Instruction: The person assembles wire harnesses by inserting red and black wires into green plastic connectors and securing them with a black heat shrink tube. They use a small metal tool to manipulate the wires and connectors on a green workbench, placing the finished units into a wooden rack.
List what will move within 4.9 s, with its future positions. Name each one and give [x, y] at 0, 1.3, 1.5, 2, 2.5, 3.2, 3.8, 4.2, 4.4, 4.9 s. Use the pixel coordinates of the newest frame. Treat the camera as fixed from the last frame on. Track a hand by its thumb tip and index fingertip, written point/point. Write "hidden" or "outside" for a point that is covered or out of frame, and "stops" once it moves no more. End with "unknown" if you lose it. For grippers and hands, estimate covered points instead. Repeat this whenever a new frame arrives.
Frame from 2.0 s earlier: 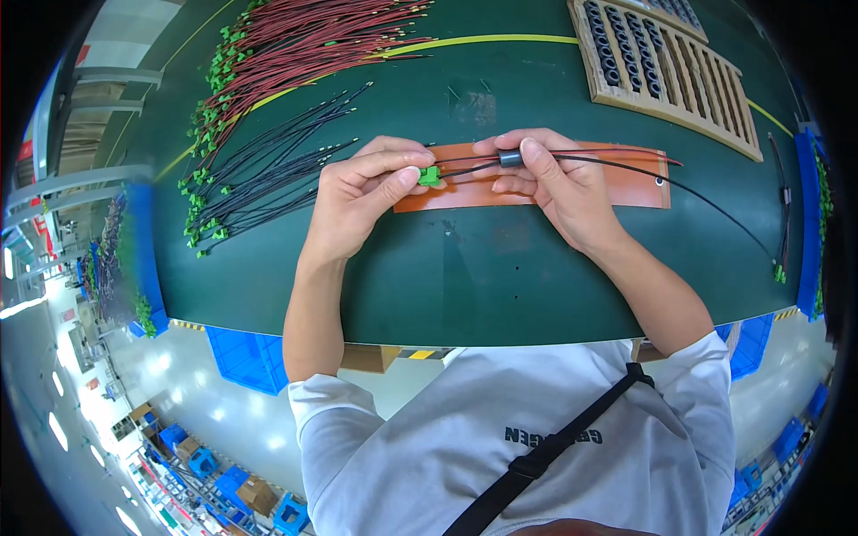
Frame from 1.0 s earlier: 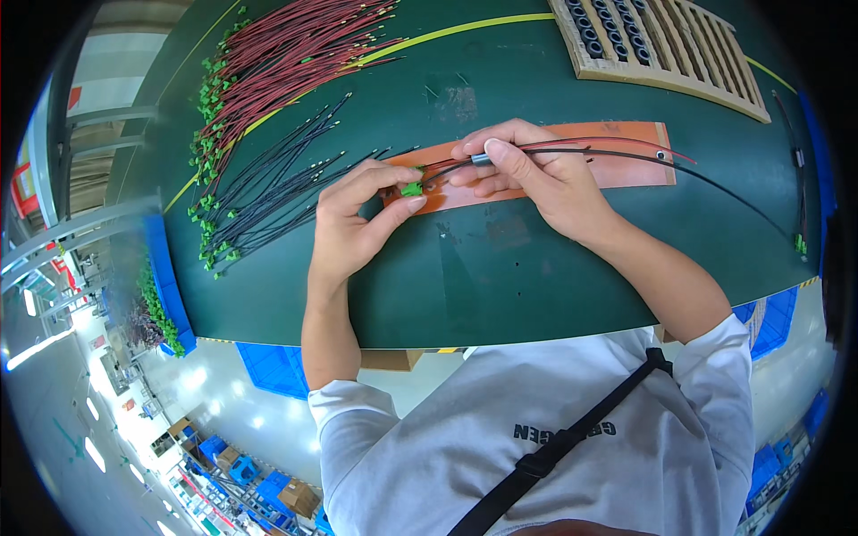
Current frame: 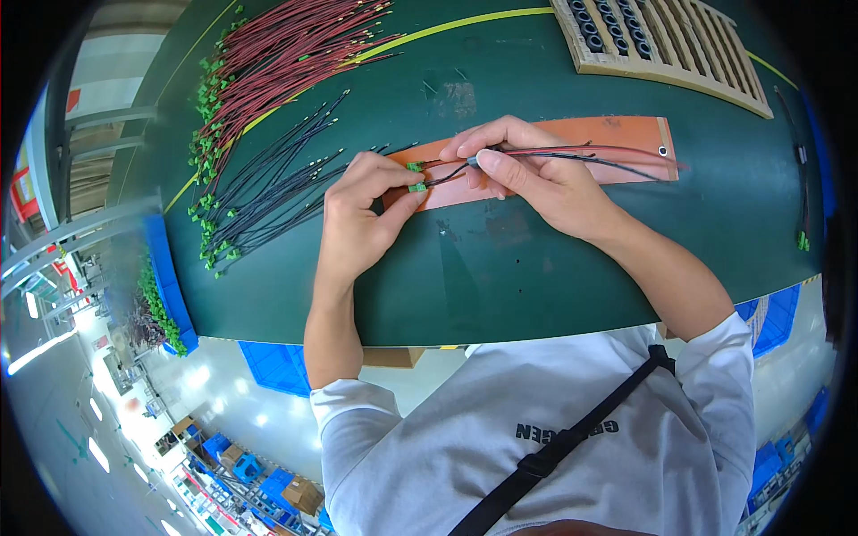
red and black wire harness with dark sleeve: [475, 161] [463, 160] [481, 171] [480, 170] [481, 167] [476, 152] [490, 169] [530, 163] [541, 140] [566, 145]
left hand: [417, 198]/[416, 178] [303, 147]/[303, 122] [377, 166]/[371, 155] [421, 183]/[405, 178] [433, 204]/[420, 205] [464, 173]/[471, 165] [502, 179]/[478, 145] [541, 154]/[547, 144] [555, 144]/[558, 148] [554, 152]/[558, 155]
right hand: [484, 155]/[460, 149] [469, 172]/[476, 167] [469, 152]/[479, 168] [465, 142]/[480, 164] [465, 139]/[480, 161] [494, 128]/[482, 139] [530, 141]/[536, 131] [614, 138]/[605, 134] [602, 133]/[596, 115] [591, 136]/[590, 144]

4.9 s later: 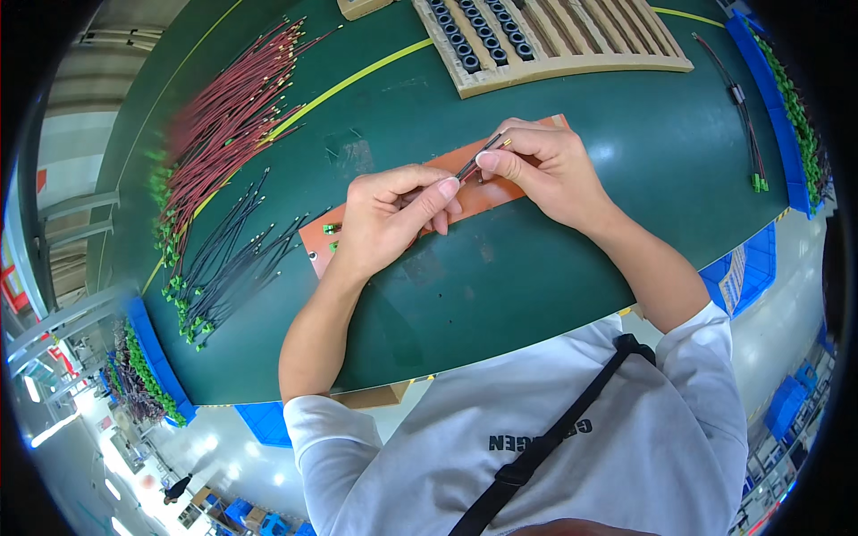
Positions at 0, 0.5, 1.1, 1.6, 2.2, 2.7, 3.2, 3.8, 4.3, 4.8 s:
red and black wire harness with dark sleeve: [459, 176] [460, 179] [461, 173] [408, 211] [410, 205] [432, 193] [460, 183] [528, 157] [476, 180] [526, 153]
left hand: [449, 186]/[457, 185] [447, 190]/[458, 188] [448, 181]/[459, 176] [381, 164]/[396, 160] [401, 217]/[393, 211] [431, 198]/[422, 179] [465, 191]/[452, 166] [521, 163]/[516, 175] [516, 153]/[505, 168] [518, 157]/[512, 167]
right hand: [478, 160]/[483, 167] [478, 158]/[483, 167] [479, 154]/[481, 162] [492, 161]/[509, 162] [501, 161]/[523, 164] [497, 165]/[517, 167] [533, 139]/[551, 147] [543, 145]/[561, 157] [546, 133]/[560, 143] [537, 137]/[555, 148]

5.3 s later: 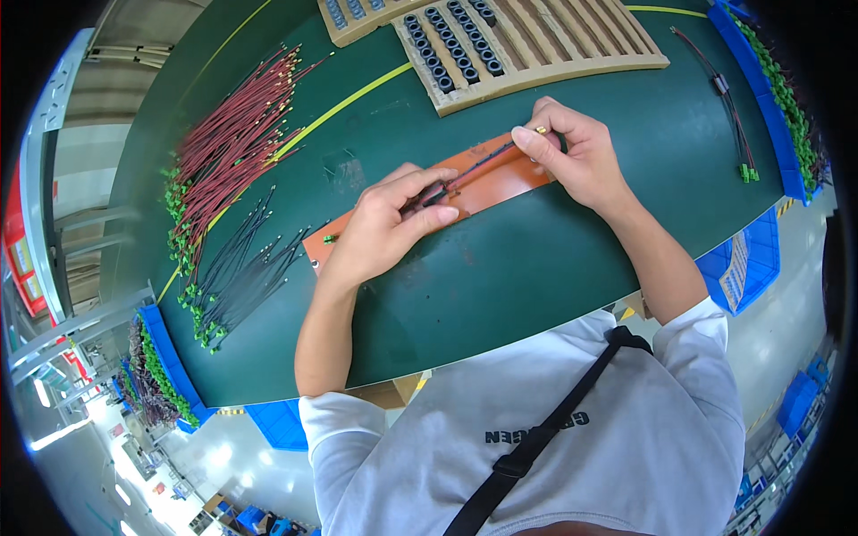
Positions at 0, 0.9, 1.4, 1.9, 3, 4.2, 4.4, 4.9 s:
red and black wire harness with dark sleeve: [433, 193] [427, 197] [422, 197] [441, 185] [704, 81] [720, 89] stops
left hand: [447, 206]/[450, 179] [436, 213]/[441, 183] [436, 205]/[444, 178] [441, 195]/[444, 177] [475, 248]/[483, 241] [218, 217]/[219, 205] [214, 222]/[211, 213] [222, 236]/[219, 231]
right hand: [516, 136]/[531, 149] [511, 138]/[524, 154] [515, 123]/[526, 141] [528, 124]/[527, 130] [701, 85]/[704, 71] outside stops

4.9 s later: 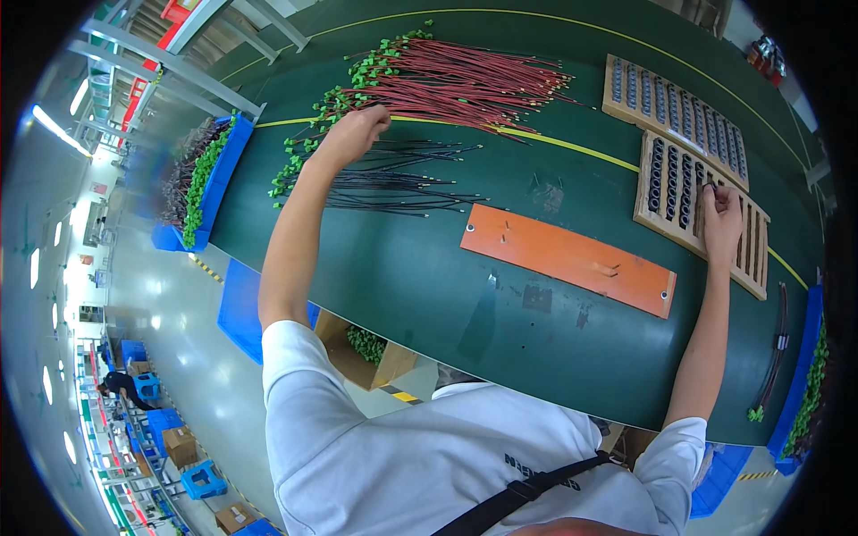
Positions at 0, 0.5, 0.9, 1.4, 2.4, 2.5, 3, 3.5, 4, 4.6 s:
red and black wire pair with green connectors: [375, 123] [356, 109] [279, 94] [304, 85] [550, 252] [553, 251] [560, 248] [567, 242] [609, 251] [551, 249]
dark cylindrical sleeve: [713, 188] [712, 187] [712, 188] [729, 186] [668, 253] [668, 252] [653, 254] [620, 264] [648, 264] [562, 251]
left hand: [388, 133]/[388, 127] [366, 110]/[367, 104] [275, 85]/[278, 80] [305, 55]/[311, 42] [610, 272]/[608, 279] [607, 262]/[606, 268] [605, 261]/[594, 269] [587, 257]/[605, 214] [541, 241]/[549, 229] [478, 262]/[496, 231]
right hand: [708, 186]/[713, 189] [706, 185]/[714, 188] [706, 185]/[714, 188] [722, 186]/[731, 179] [668, 260]/[671, 239] [669, 261]/[673, 237] [654, 263]/[658, 239] [643, 260]/[619, 242] [656, 262]/[630, 244] [578, 243]/[553, 233]

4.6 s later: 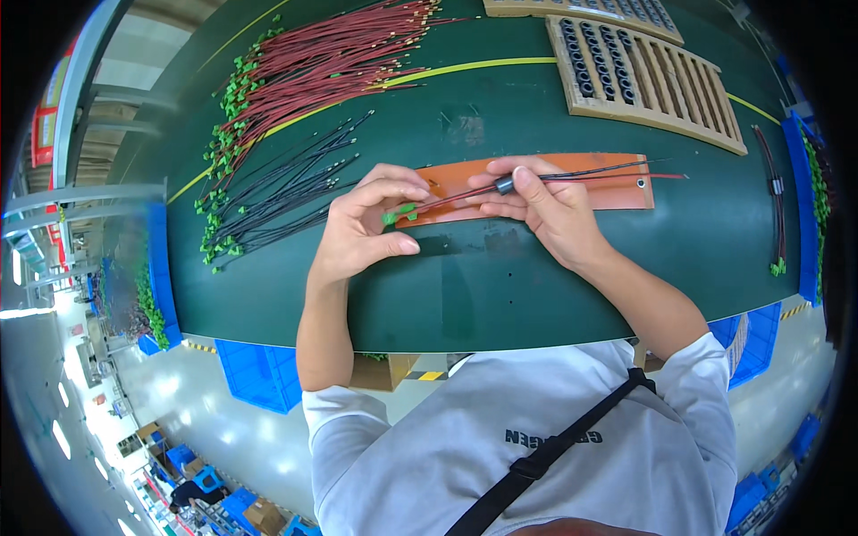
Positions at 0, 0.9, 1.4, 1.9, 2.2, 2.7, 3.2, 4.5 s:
red and black wire pair with green connectors: [493, 188] [505, 180] [509, 177] [509, 177] [510, 175] [485, 181] [458, 154] [473, 186]
dark cylindrical sleeve: [507, 184] [517, 177] [517, 175] [516, 175] [517, 174] [509, 188] [501, 201] [492, 196]
left hand: [420, 238]/[423, 195] [418, 189]/[412, 157] [424, 217]/[417, 199] [417, 206]/[419, 193] [429, 205]/[426, 180] [451, 187]/[478, 152] [360, 170]/[365, 155] [489, 208]/[490, 207]
right hand: [521, 167]/[488, 167] [532, 163]/[502, 163] [532, 160]/[504, 159] [532, 160]/[504, 163] [525, 157]/[507, 162] [487, 202]/[493, 193] [494, 180]/[499, 188] [490, 168]/[486, 171]

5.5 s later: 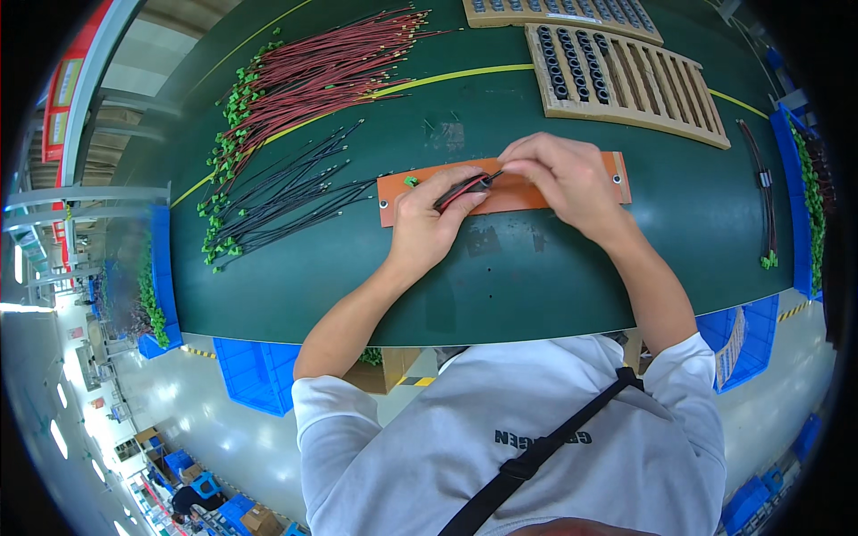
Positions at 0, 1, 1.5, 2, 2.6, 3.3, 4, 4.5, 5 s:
red and black wire pair with green connectors: [463, 189] [509, 192] [505, 197] [506, 203] [503, 186] [507, 180] [531, 182] [551, 177] [569, 181]
dark cylindrical sleeve: [479, 184] hidden hidden hidden [506, 184] [510, 183] [539, 180] hidden hidden
left hand: [480, 198]/[476, 171] [521, 179]/[525, 188] [521, 178]/[526, 189] [517, 169]/[524, 176] [488, 194]/[491, 186] [500, 194]/[498, 181] [532, 188]/[535, 164] [550, 160]/[552, 159] [556, 178]/[553, 185]
right hand: [516, 162]/[517, 158] [548, 172]/[546, 171] [547, 173]/[545, 173] [547, 171]/[554, 174] [556, 175]/[570, 183] [557, 176]/[569, 183] [578, 172]/[593, 183] stops

